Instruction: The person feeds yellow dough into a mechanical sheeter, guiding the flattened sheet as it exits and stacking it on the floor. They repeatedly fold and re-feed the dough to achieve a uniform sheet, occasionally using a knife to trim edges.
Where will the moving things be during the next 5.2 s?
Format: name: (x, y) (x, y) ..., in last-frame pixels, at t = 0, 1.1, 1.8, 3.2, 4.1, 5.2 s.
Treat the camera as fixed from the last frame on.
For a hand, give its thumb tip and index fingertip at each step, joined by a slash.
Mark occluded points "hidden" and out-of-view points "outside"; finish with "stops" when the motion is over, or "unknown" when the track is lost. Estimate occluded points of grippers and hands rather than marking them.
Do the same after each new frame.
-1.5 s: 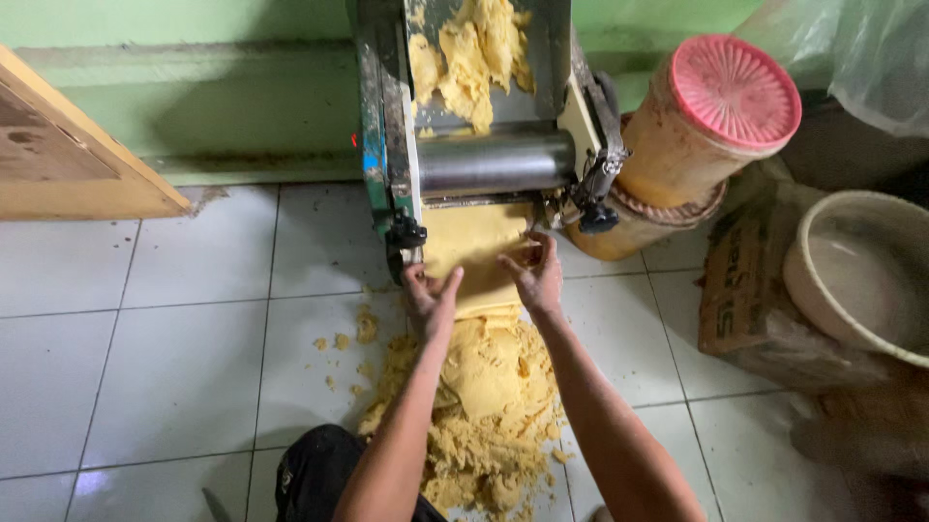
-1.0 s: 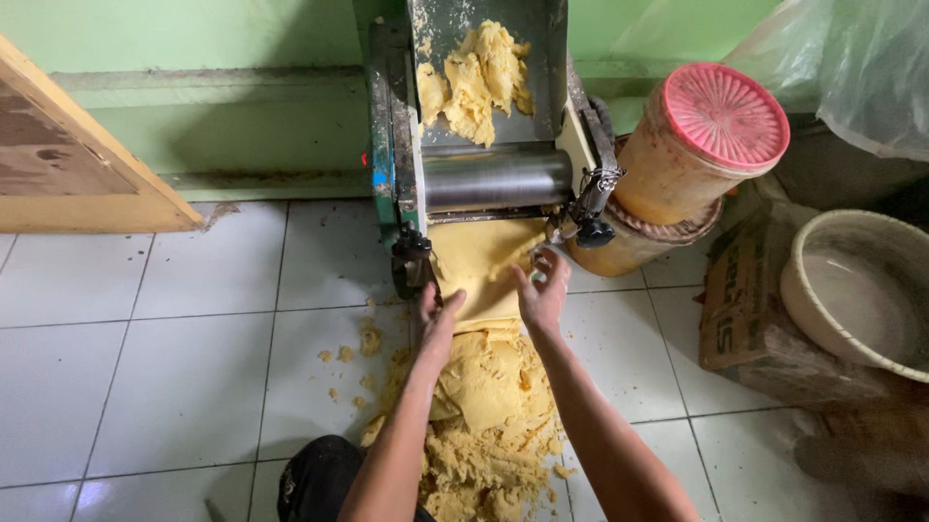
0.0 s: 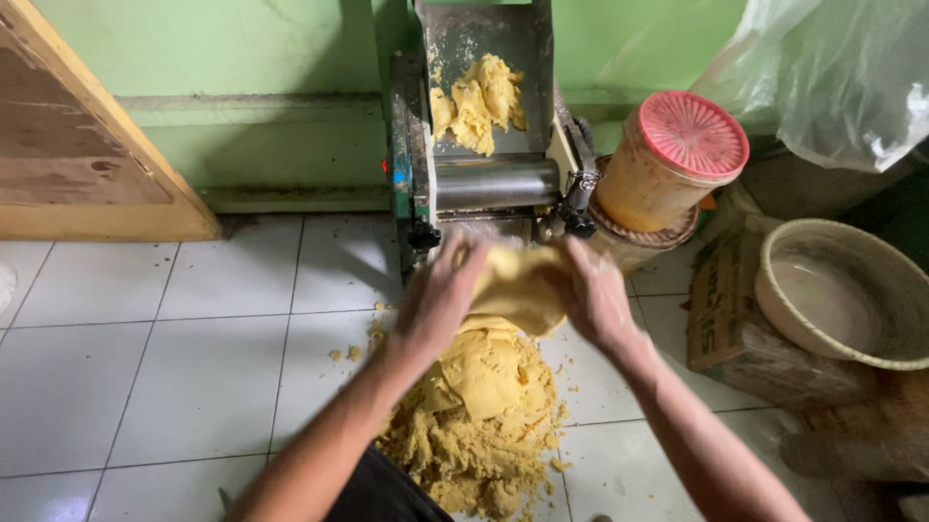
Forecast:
yellow dough sheet: (514, 287) (497, 222) (498, 223) (498, 214) (498, 214) (505, 226)
ragged lump of yellow dough: (480, 101) (480, 101) (480, 101) (480, 101) (480, 101) (457, 105)
left hand: (475, 267)/(481, 250) (482, 136)/(475, 140) (492, 146)/(486, 140) (460, 102)/(467, 106) (444, 99)/(450, 98) (470, 318)/(438, 299)
right hand: (547, 273)/(548, 252) (509, 145)/(514, 145) (505, 137)/(514, 133) (532, 113)/(529, 109) (563, 86)/(561, 67) (479, 140)/(448, 102)

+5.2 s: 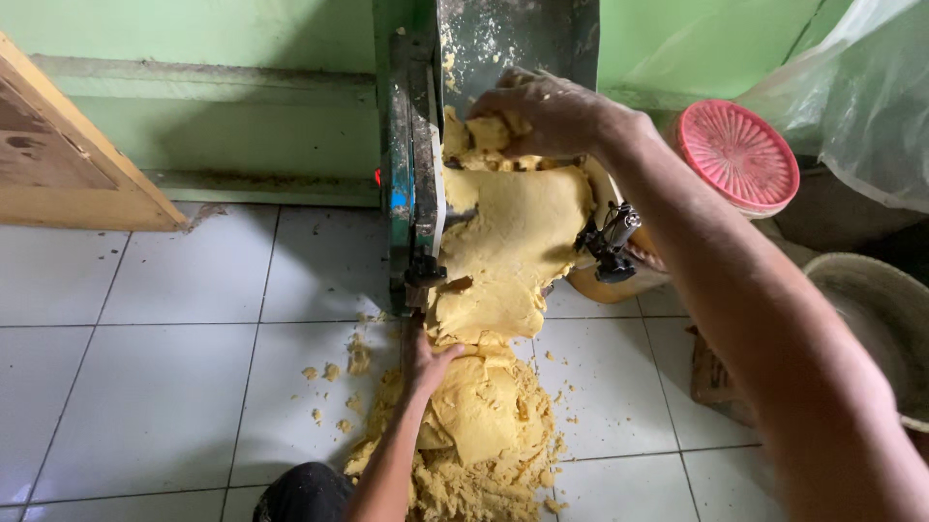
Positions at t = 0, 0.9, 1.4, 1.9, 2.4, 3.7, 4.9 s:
yellow dough sheet: (508, 246) (501, 263) (509, 261) (496, 266) stops
ragged lump of yellow dough: (486, 135) (516, 147) (499, 154) (460, 172) hidden hidden hidden
left hand: (464, 349)/(429, 324) (475, 356)/(458, 345) (469, 341)/(457, 325) (435, 353)/(426, 334) (448, 458)/(418, 420) (401, 449)/(388, 437) (408, 444)/(399, 429)
right hand: (501, 170)/(468, 122) (525, 162)/(507, 121) (505, 157)/(491, 144) (459, 165)/(443, 131) (516, 471)/(514, 464) (561, 230)/(545, 198) (508, 167)/(508, 174)

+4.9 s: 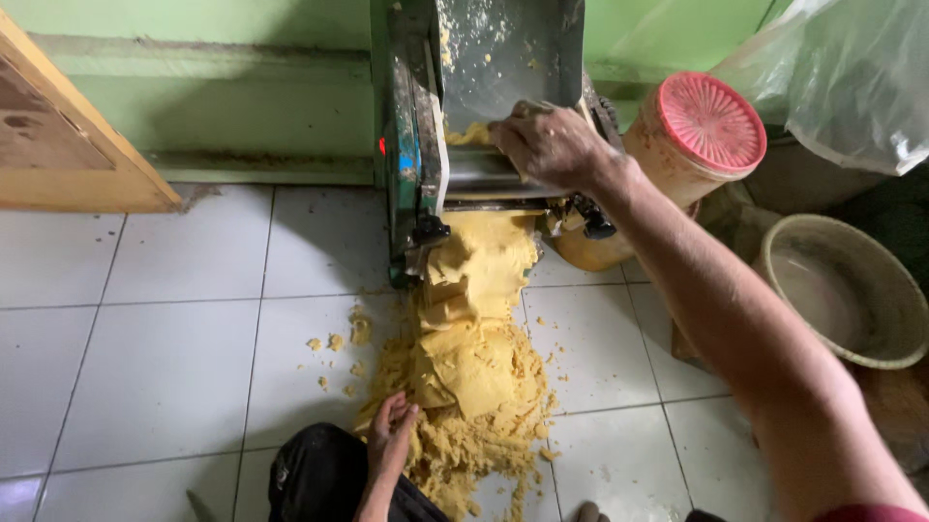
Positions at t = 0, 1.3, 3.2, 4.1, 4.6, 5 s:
yellow dough sheet: (482, 264) (480, 252) (502, 214) stops
handful of crumbly dough scraps: hidden hidden (458, 452) (444, 457) (487, 415) (570, 186)
left hand: (415, 406)/(405, 394) (455, 261)/(419, 263) (353, 328)/(325, 305) (421, 419)/(417, 416) (480, 413)/(446, 396) (547, 168)/(535, 152)
right hand: (501, 129)/(501, 137) (503, 250)/(529, 237) (598, 266)/(600, 251) (477, 450)/(465, 445) (526, 421)/(486, 426) (620, 184)/(555, 167)

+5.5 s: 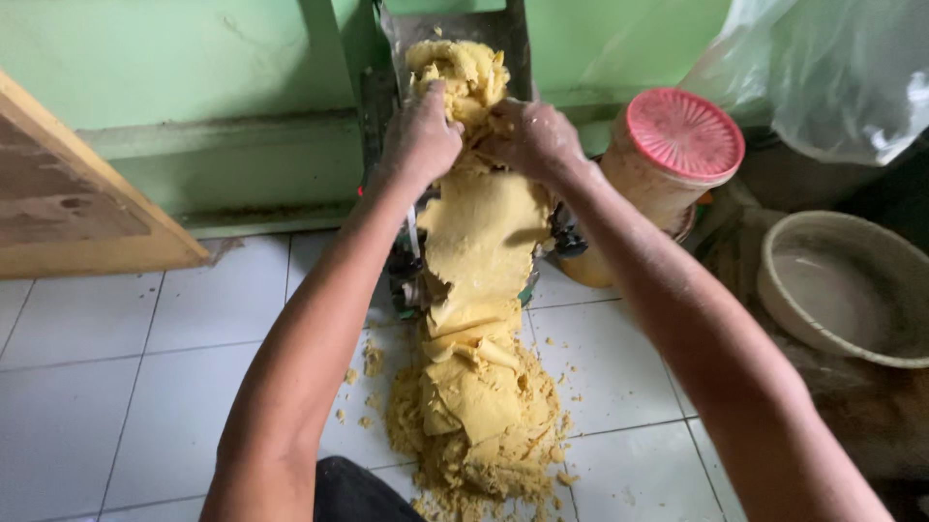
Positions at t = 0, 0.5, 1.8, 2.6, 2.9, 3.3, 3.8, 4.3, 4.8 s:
handful of crumbly dough scraps: (462, 87) (462, 95) (467, 132) (467, 132) (467, 132) (467, 132) (467, 132) (483, 114) (480, 113)
heap of folded yellow dough: (473, 391) (473, 391) (473, 391) (474, 390) (478, 395) (478, 433) (474, 423) stops
left hand: (458, 126)/(440, 84) (466, 158)/(464, 137) (457, 141)/(459, 140) (425, 352)/(418, 333) (436, 360)/(428, 353) (439, 407)/(427, 393) (442, 173)/(442, 147) (448, 152)/(454, 128) (453, 148)/(458, 103)
right hand: (490, 152)/(498, 118) (490, 159)/(490, 131) (533, 166)/(525, 144) (492, 340)/(494, 343) (500, 357)/(494, 354) (501, 400)/(501, 384) (507, 165)/(506, 158) (497, 163)/(493, 136) (484, 137)/(468, 105)

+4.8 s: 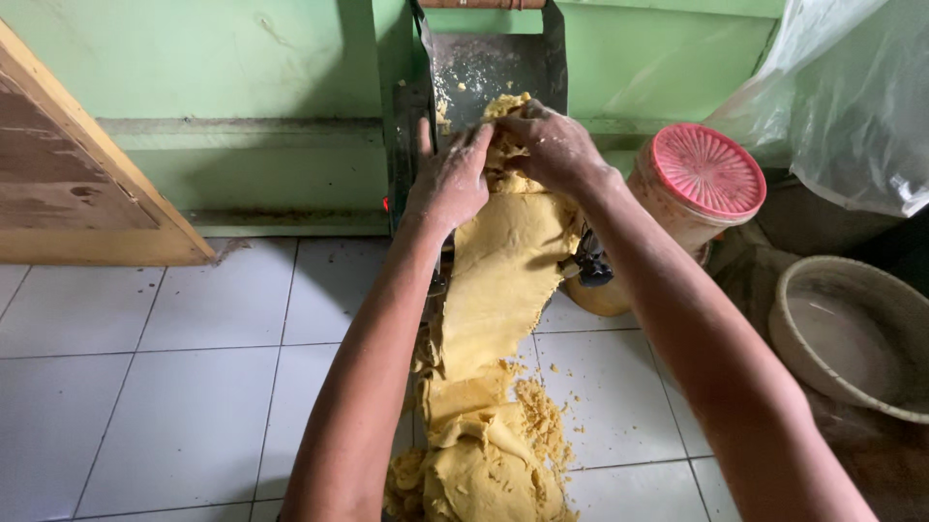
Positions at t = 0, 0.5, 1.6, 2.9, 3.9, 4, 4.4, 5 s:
handful of crumbly dough scraps: (507, 133) (503, 132) (501, 142) (504, 149) (509, 160) (505, 161) (507, 169) (510, 208)
left hand: (474, 168)/(483, 121) (474, 169)/(491, 148) (459, 175)/(473, 141) (495, 169)/(477, 127) (479, 166)/(471, 129) (473, 165)/(473, 131) (466, 172)/(475, 148) (483, 137)/(482, 124)
right hand: (508, 158)/(493, 124) (505, 166)/(498, 133) (533, 181)/(511, 165) (510, 153)/(488, 115) (506, 180)/(498, 146) (508, 181)/(501, 157) (499, 177)/(500, 165) (541, 152)/(532, 118)

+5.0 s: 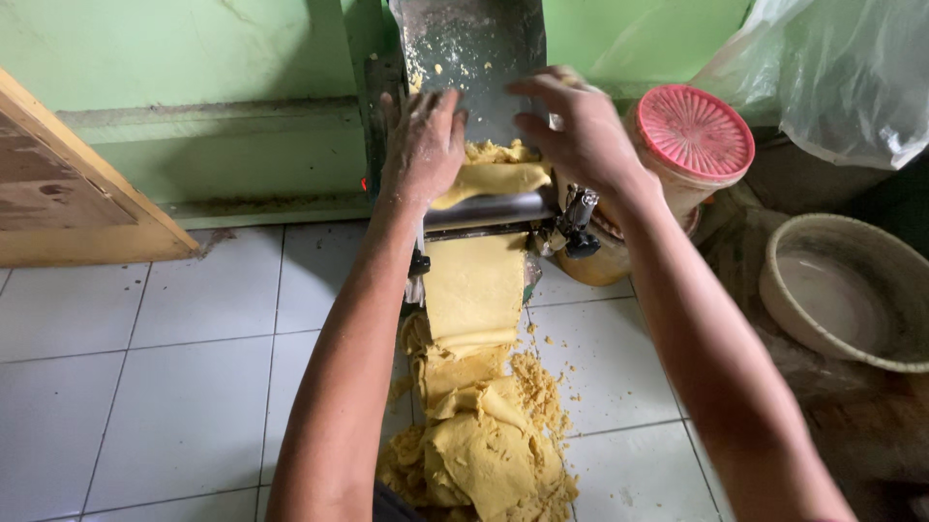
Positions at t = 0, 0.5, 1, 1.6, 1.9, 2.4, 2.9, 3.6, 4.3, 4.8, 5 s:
yellow dough sheet: (473, 283) (473, 283) (473, 283) (473, 283) (474, 288) (486, 324) stops
black-handled knife: hidden outside outside outside outside outside outside (264, 479) (520, 291) (531, 284) (527, 286)
left hand: (462, 111)/(460, 96) (347, 112)/(331, 80) (410, 393)/(399, 374) (384, 240)/(422, 239) (430, 236)/(393, 225) (434, 238)/(415, 242) (409, 270)/(382, 249) (295, 500)/(286, 503) (468, 476)/(461, 462) (454, 476)/(447, 462) (458, 478)/(447, 462)
right hand: (520, 122)/(509, 86) (550, 426)/(555, 419) (546, 419)/(554, 410) (510, 336)/(515, 321) (478, 272)/(482, 247) (469, 288)/(482, 253) (516, 368)/(528, 348) (421, 443)/(418, 428) (480, 309)/(481, 310) (471, 295)/(479, 295) (463, 299)/(472, 290)

